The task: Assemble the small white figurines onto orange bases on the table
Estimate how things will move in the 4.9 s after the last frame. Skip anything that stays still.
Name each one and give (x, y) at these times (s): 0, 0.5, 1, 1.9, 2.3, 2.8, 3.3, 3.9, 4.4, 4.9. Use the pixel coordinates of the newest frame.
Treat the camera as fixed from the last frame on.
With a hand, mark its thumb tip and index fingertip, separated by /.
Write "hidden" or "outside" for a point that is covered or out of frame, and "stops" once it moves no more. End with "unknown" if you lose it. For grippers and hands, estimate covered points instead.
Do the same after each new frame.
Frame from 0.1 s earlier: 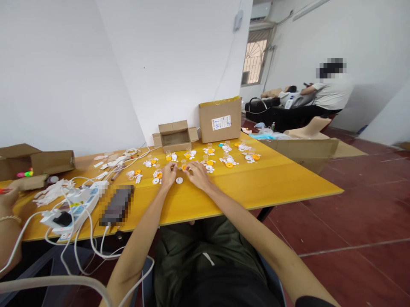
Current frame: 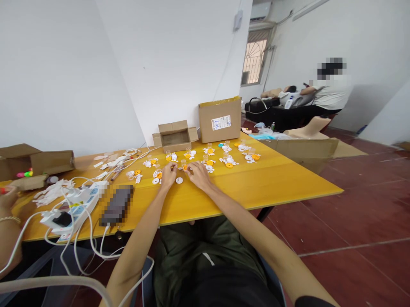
left hand: (176, 166)/(179, 167) (179, 169)/(182, 169) (180, 173)/(186, 170) (177, 173)/(183, 173) (177, 172)/(183, 172) (173, 169)/(180, 167) (175, 169)/(182, 168) (177, 170)/(182, 169) (178, 169)/(183, 169) (181, 179)/(184, 174)
right hand: (184, 171)/(183, 173) (187, 172)/(184, 173) (193, 173)/(186, 172) (188, 172)/(186, 174) (187, 172)/(184, 171) (179, 181)/(177, 182) (179, 182)/(179, 181) (182, 180)/(180, 181) (183, 181)/(179, 181) (185, 178)/(181, 179)

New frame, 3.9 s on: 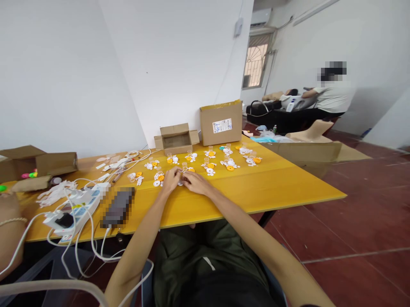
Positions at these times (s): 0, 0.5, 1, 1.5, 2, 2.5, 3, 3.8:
left hand: (178, 172)/(183, 171) (179, 171)/(184, 171) (182, 181)/(185, 177) (187, 182)/(188, 175) stops
right hand: (183, 183)/(181, 183) (184, 183)/(180, 183) (186, 181)/(182, 181) (186, 180)/(183, 182) (186, 180)/(184, 182) (187, 179)/(184, 181) (190, 176)/(188, 178) (183, 180)/(183, 183)

